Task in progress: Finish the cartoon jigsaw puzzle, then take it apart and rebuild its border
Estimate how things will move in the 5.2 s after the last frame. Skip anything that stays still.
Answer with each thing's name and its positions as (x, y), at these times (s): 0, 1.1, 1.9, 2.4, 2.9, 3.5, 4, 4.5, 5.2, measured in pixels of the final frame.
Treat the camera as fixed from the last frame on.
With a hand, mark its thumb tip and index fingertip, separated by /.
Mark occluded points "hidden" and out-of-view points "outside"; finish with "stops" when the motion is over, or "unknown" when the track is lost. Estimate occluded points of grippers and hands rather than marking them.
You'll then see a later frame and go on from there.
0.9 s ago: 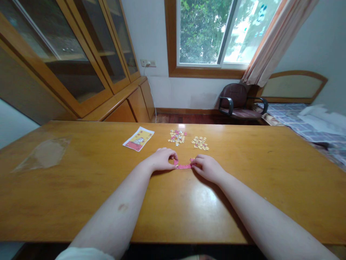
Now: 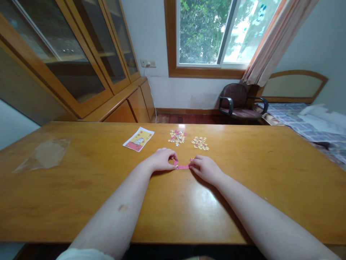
pink assembled puzzle border section: (184, 168) (185, 167) (187, 172) (189, 177) stops
left hand: (176, 167)/(176, 162) (176, 170)/(175, 160) (178, 174)/(177, 165) (182, 179)/(180, 168) (182, 153)/(178, 156) (184, 153)/(183, 152) stops
right hand: (191, 167)/(190, 167) (194, 169)/(194, 160) (196, 174)/(197, 167) (199, 175)/(200, 169) (198, 152)/(196, 145) (190, 155)/(190, 152) (198, 151)/(197, 150) (204, 147)/(202, 148) (212, 144)/(208, 143)

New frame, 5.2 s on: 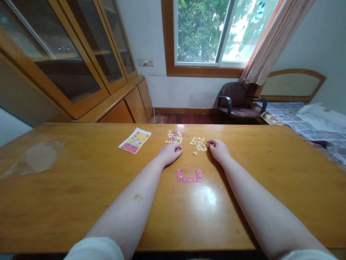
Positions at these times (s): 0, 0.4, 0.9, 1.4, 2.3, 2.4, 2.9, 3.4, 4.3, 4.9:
yellow puzzle piece: hidden hidden hidden hidden hidden hidden (197, 148) (196, 149) (192, 160) (194, 161)
left hand: (182, 152)/(181, 153) (182, 151)/(181, 153) (182, 152)/(181, 153) (182, 152)/(181, 153) (182, 152)/(181, 153) (182, 152)/(181, 153) (182, 152)/(181, 153) (183, 152)/(182, 153) (188, 161)/(191, 162) (189, 160)/(193, 152)
right hand: (211, 145)/(206, 144) (209, 145)/(204, 144) (200, 148)/(199, 145) (201, 148)/(199, 147) (196, 148)/(195, 146) (196, 149)/(195, 146) (196, 149)/(197, 149) (195, 151)/(194, 149) (195, 161)/(194, 162) (196, 161)/(194, 161)

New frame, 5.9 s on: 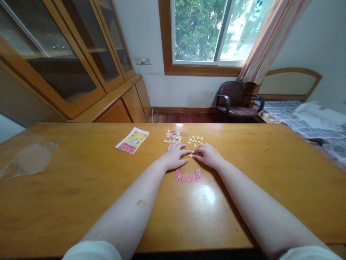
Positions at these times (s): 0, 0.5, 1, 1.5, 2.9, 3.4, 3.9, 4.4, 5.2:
left hand: (189, 161)/(192, 152) (188, 161)/(191, 152) (189, 161)/(192, 152) (188, 160)/(191, 152) (186, 155)/(188, 149) (187, 157)/(189, 149) (187, 159)/(190, 150) (181, 151)/(181, 153) (180, 150)/(182, 151)
right hand: (193, 156)/(193, 156) (193, 156)/(193, 155) (194, 156)/(192, 157) (193, 156)/(192, 157) (191, 153)/(190, 144) (191, 154)/(190, 152) (196, 148)/(195, 150) (188, 154)/(190, 141) (186, 154)/(186, 146)

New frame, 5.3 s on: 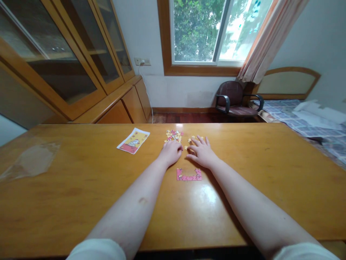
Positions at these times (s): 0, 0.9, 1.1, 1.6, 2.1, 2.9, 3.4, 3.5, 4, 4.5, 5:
yellow puzzle edge piece: (186, 147) (190, 163) (193, 165) (198, 161) (198, 165) stops
left hand: (180, 150)/(182, 151) (183, 153)/(184, 153) (182, 153)/(184, 154) (184, 153)/(184, 154) (193, 174)/(198, 174) stops
right hand: (186, 155)/(188, 150) (191, 164)/(189, 161) (192, 165)/(191, 164) (197, 162)/(200, 160) (197, 166)/(198, 164) (198, 167)/(197, 166) (209, 143)/(207, 142) (208, 144)/(206, 142) (204, 148)/(203, 148) (200, 152)/(201, 151) (205, 144)/(203, 144)

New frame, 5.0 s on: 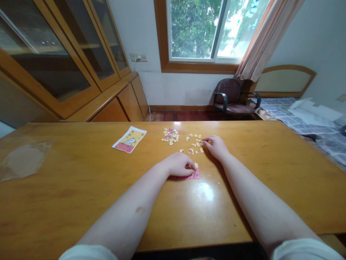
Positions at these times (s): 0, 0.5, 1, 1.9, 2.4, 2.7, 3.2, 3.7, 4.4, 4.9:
pink assembled puzzle border section: (188, 178) (188, 178) (188, 178) (188, 178) (188, 178) (178, 175) (179, 176) (178, 176) (188, 176) (188, 176)
yellow puzzle edge piece: hidden hidden (202, 145) (190, 151) (180, 152) (178, 163) (177, 166) stops
left hand: (192, 173)/(196, 172) (192, 172)/(196, 172) (191, 165)/(191, 166) (188, 153)/(188, 151) (179, 154)/(182, 153) (178, 163)/(179, 163) (177, 167)/(177, 166) (176, 166)/(177, 166) (182, 152)/(183, 152) (183, 152)/(185, 147)
right hand: (203, 142)/(201, 142) (202, 144)/(201, 143) (202, 145)/(202, 144) (190, 153)/(192, 149) (183, 177)/(186, 173) (182, 181)/(183, 174) (180, 183)/(188, 178) (181, 182)/(183, 174) (182, 172)/(183, 169) (188, 149)/(190, 138)

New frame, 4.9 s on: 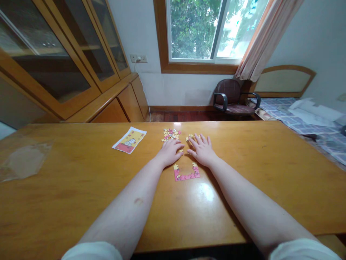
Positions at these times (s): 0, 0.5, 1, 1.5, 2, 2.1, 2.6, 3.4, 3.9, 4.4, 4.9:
yellow puzzle piece: hidden hidden hidden (195, 145) (191, 153) stops
left hand: (183, 152)/(185, 147) (183, 152)/(184, 146) (183, 152)/(186, 147) (187, 162)/(193, 153) (187, 161)/(192, 151) (186, 163)/(193, 153) (187, 161)/(192, 153) (186, 162)/(192, 153) (186, 161)/(192, 154) (182, 152)/(186, 148) (184, 156)/(187, 146)
right hand: (188, 149)/(190, 138) (185, 151)/(185, 143) (189, 148)/(185, 148) (195, 144)/(195, 143) (193, 156)/(193, 153) (192, 158)/(194, 155) (190, 157)/(192, 156) (191, 155)/(191, 156) (204, 141)/(203, 143) (207, 147)/(205, 147) (200, 148)/(201, 139)

